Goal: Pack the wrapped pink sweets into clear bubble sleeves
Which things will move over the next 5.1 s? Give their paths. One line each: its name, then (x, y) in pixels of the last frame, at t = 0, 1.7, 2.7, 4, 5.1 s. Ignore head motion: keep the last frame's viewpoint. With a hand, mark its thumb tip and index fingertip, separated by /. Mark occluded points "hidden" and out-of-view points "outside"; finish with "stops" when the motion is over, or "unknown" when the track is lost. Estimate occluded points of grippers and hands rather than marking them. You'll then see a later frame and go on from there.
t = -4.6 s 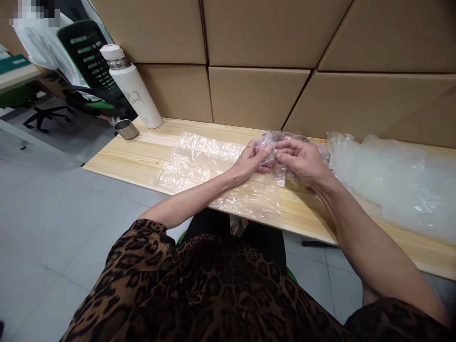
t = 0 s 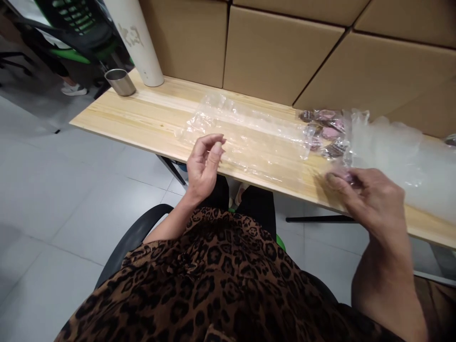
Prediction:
bunch of wrapped pink sweets: (342, 177) (249, 128) hidden (256, 134) (250, 126)
clear bubble sleeve: (246, 136) (255, 132) (256, 114) (280, 127) (255, 114)
left hand: (219, 145)/(222, 138) (238, 112)/(233, 118) unknown

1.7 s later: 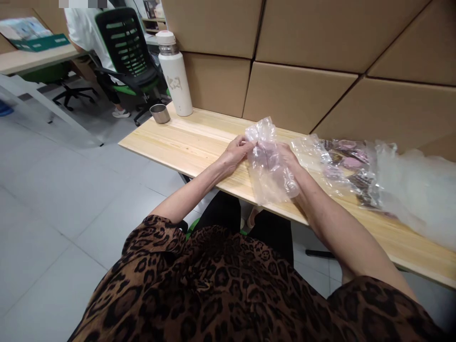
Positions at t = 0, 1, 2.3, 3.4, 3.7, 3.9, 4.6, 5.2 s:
bunch of wrapped pink sweets: (266, 154) hidden (274, 161) (268, 154) (266, 152) (268, 152) (273, 152) (268, 137)
clear bubble sleeve: (272, 161) (274, 149) (289, 162) (268, 150) (270, 148) (273, 147) (284, 160) (277, 149)

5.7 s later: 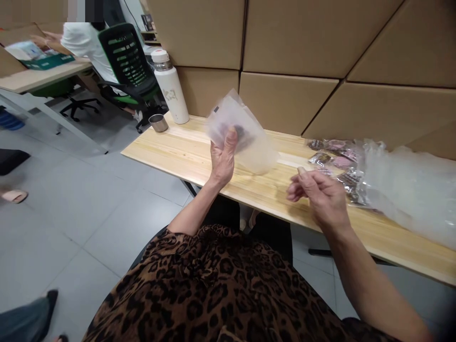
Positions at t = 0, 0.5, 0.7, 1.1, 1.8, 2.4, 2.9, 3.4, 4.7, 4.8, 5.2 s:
bunch of wrapped pink sweets: (234, 134) (268, 175) hidden hidden hidden hidden hidden hidden hidden hidden hidden
clear bubble sleeve: (240, 133) (276, 172) (270, 165) (245, 138) (233, 133) (231, 126) (230, 124) stops
clear bubble sleeve: hidden hidden hidden hidden hidden hidden hidden hidden (302, 166) (280, 174) (271, 179)
left hand: (234, 129)/(235, 120) (273, 170)/(270, 158) (271, 157)/(269, 154) (242, 128)/(229, 122) (233, 129)/(236, 129) (234, 124)/(234, 117) (237, 120)/(234, 117) (255, 135)/(254, 123) (288, 179)/(283, 165) (269, 175)/(268, 163) (256, 170)/(258, 152)
right hand: (296, 170)/(289, 178) (269, 168)/(268, 166) (280, 155)/(262, 160) (243, 138)/(245, 139) (230, 128)/(226, 127) (256, 137)/(252, 127) (403, 182)/(414, 175) (405, 195)/(405, 204) (290, 199)/(286, 193) (297, 187)/(302, 174) (311, 175)/(324, 167)

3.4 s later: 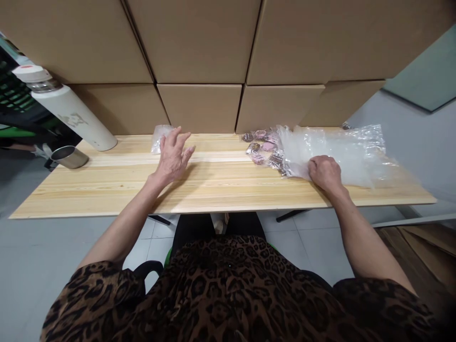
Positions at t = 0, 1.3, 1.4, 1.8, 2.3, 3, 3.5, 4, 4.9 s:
clear bubble sleeve: hidden (240, 164) (228, 175) (223, 183) (199, 191) (236, 180) (235, 182) (234, 184) (198, 177)
left hand: (193, 146)/(190, 135) (233, 179)/(227, 166) (218, 180)/(214, 169) (203, 180)/(201, 162) (176, 170)/(194, 161) (167, 174)/(170, 162) (187, 191)/(189, 190) (205, 190)/(202, 187) (134, 189)/(121, 177)
right hand: (309, 161)/(310, 167) (239, 195)/(236, 191) (242, 183)/(242, 170) (249, 169)/(257, 158) (229, 190)/(238, 168) (250, 181)/(254, 174) (247, 183)/(251, 174) (247, 181)/(250, 174) (280, 167)/(278, 160)

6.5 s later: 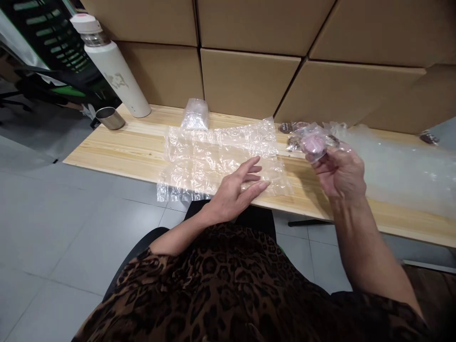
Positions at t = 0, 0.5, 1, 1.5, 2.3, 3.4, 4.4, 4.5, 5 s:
clear bubble sleeve: (222, 161) (222, 161) (222, 161) (222, 161) (255, 167) (271, 172) (276, 171) (277, 171) (275, 168)
wrapped pink sweet: (313, 143) (240, 160) (235, 168) (240, 173) (280, 175) hidden hidden hidden hidden
wrapped brownish sweet: (333, 147) (293, 156) (251, 167) (252, 173) (279, 181) hidden hidden hidden hidden
left hand: (268, 183)/(262, 158) (246, 159)/(238, 161) (242, 170)/(244, 164) (242, 180)/(247, 174) (227, 192)/(228, 182) (229, 150)/(226, 159) (245, 148)/(243, 139) (243, 147)/(241, 139) (266, 145)/(257, 137)
right hand: (319, 147)/(321, 138) (292, 157)/(290, 147) (247, 172)/(257, 173) (247, 180)/(247, 169) (275, 178)/(280, 176) unknown

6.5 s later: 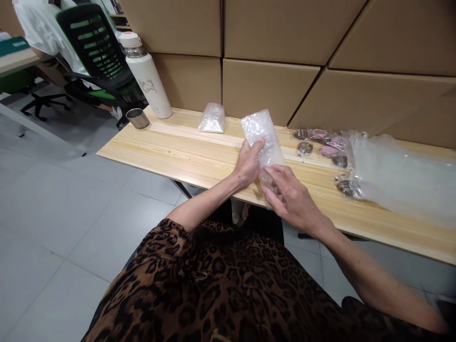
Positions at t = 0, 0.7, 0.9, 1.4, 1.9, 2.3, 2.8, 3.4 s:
clear bubble sleeve: (265, 150) (279, 131) (278, 151) (252, 142) (250, 115) (239, 121) (235, 125) (238, 120)
left hand: (266, 134)/(262, 137) (271, 129)/(274, 135) (275, 145)/(271, 154) (252, 136)/(247, 148) (240, 115)/(236, 102) (235, 125)/(237, 115) (235, 121)/(234, 119) (243, 118)/(239, 111)
right hand: (264, 188)/(258, 169) (303, 154)/(262, 166) (296, 146)/(272, 147) (263, 143)/(260, 141) (251, 110)/(263, 121) (238, 123)/(247, 124) (235, 120)/(233, 126) (353, 166)/(376, 155)

